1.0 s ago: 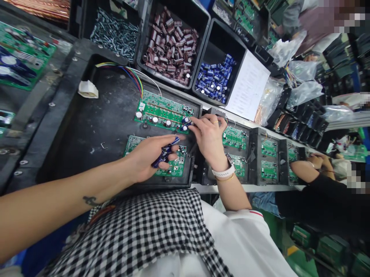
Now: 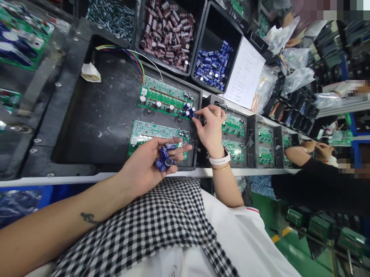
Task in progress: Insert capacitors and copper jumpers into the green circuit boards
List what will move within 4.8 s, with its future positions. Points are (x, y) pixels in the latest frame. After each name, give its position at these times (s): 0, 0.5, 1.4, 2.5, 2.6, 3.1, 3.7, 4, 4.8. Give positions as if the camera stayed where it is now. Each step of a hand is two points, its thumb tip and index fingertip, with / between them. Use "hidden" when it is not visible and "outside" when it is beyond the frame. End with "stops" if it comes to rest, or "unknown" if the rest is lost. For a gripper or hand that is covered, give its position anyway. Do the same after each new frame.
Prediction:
handful of blue capacitors: (164, 158) (163, 160) (172, 178) (173, 180) (173, 179) (182, 178) (182, 168) hidden hidden
single blue capacitor: hidden hidden hidden hidden hidden hidden (183, 168) (193, 162) (190, 157)
left hand: (173, 143)/(180, 141) (174, 145)/(181, 141) (179, 167)/(183, 175) (178, 165)/(181, 182) (178, 162)/(174, 182) (186, 166)/(193, 176) (182, 160)/(183, 180) (184, 159)/(185, 181) (192, 182)/(189, 195)
right hand: (197, 117)/(194, 115) (195, 118)/(191, 116) (180, 151)/(183, 148) (183, 165)/(176, 158) (185, 168)/(177, 158) (193, 153)/(187, 149) (188, 156)/(187, 150) (194, 167)/(189, 162) (194, 161)/(191, 158)

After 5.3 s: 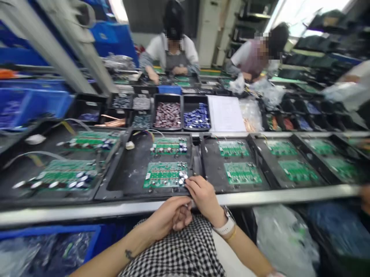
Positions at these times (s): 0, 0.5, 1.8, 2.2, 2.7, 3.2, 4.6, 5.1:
handful of blue capacitors: hidden hidden hidden hidden hidden (197, 110) (186, 155) (196, 162)
black tray with two large circuit boards: (151, 163) (151, 163) (148, 162) (145, 157) (140, 154) (135, 150) (133, 157) (133, 157)
black tray with two small circuit boards: (232, 161) (232, 161) (218, 161) (208, 160) (197, 159) (184, 158) (177, 159) (177, 159)
left hand: (193, 198)/(191, 209) (194, 198)/(195, 206) (205, 118)/(201, 112) (203, 116)/(201, 114) (205, 116)/(202, 114) (201, 108)/(199, 109) (192, 143)/(191, 148) (200, 153)/(200, 156)
right hand: (189, 186)/(184, 184) (203, 181)/(198, 172) (187, 179)/(194, 165) (173, 181)/(183, 166) unknown

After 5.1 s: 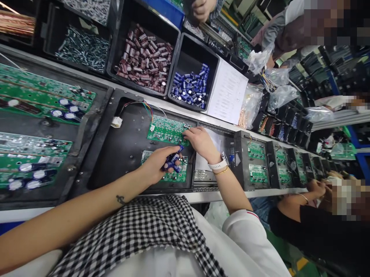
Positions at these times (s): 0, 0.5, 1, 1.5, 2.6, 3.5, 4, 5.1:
handful of blue capacitors: (173, 160) (173, 163) (171, 165) (171, 163) (171, 164) (173, 158) (167, 174) (162, 181)
left hand: (181, 148)/(180, 152) (181, 151)/(186, 154) (180, 150)/(179, 153) (179, 148)/(180, 150) (178, 153)/(183, 153) (183, 166)/(181, 161) (175, 160)/(181, 162) (171, 155)/(162, 175)
right hand: (185, 137)/(183, 137) (184, 142)/(185, 141) (183, 141)/(185, 142) (183, 142)/(184, 142) (191, 138)/(189, 138) (176, 163)/(174, 155) (193, 145)/(193, 143) (186, 152)/(184, 144)

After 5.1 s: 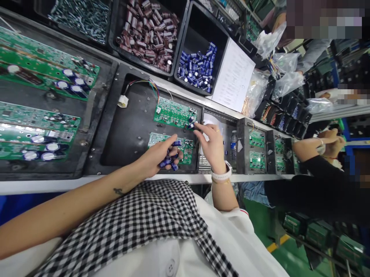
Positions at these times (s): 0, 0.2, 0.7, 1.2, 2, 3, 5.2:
handful of blue capacitors: (171, 158) (173, 169) (169, 182) (169, 180) (168, 183) (173, 185) hidden
left hand: (179, 135)/(171, 153) (186, 147)/(180, 163) (183, 170)/(187, 170) (181, 166)/(182, 172) (183, 170)/(185, 168) (186, 169)/(186, 177) (181, 123)/(176, 124)
right hand: (194, 132)/(191, 125) (190, 154)/(183, 149) (189, 155)/(185, 151) (186, 170)/(181, 160) (188, 162)/(187, 159) (195, 156)/(191, 155) (193, 167)/(190, 162)

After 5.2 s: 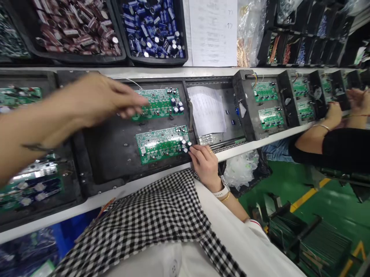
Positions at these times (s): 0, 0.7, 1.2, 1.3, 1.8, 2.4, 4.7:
left hand: (153, 114)/(151, 117) (156, 121)/(163, 121) (156, 115)/(149, 121) (155, 117)/(150, 122) (153, 122)/(154, 124) (155, 117)/(153, 119) unknown
right hand: (192, 154)/(187, 151) (180, 88)/(182, 94) (174, 85)/(176, 92) (174, 85)/(175, 93) (177, 87)/(178, 91) (174, 88)/(173, 93) (188, 128)/(185, 132)

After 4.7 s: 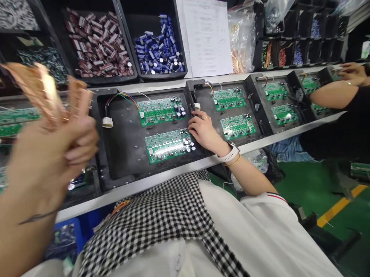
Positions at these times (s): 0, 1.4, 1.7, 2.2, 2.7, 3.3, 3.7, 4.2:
bundle of copper jumpers: hidden (106, 125) (101, 127) (103, 128) (112, 131) (111, 138) (110, 140) (117, 145)
copper jumper strip: hidden hidden hidden hidden (124, 123) (134, 139) hidden hidden
copper jumper strip: hidden hidden hidden hidden hidden (122, 125) (136, 132) (141, 148)
right hand: (190, 130)/(188, 134) (149, 107)/(147, 111) (140, 118)/(137, 118) (149, 108)/(141, 111) (155, 114)/(153, 119) (139, 118)/(142, 123) (158, 145)/(157, 148) (148, 143)/(146, 143)

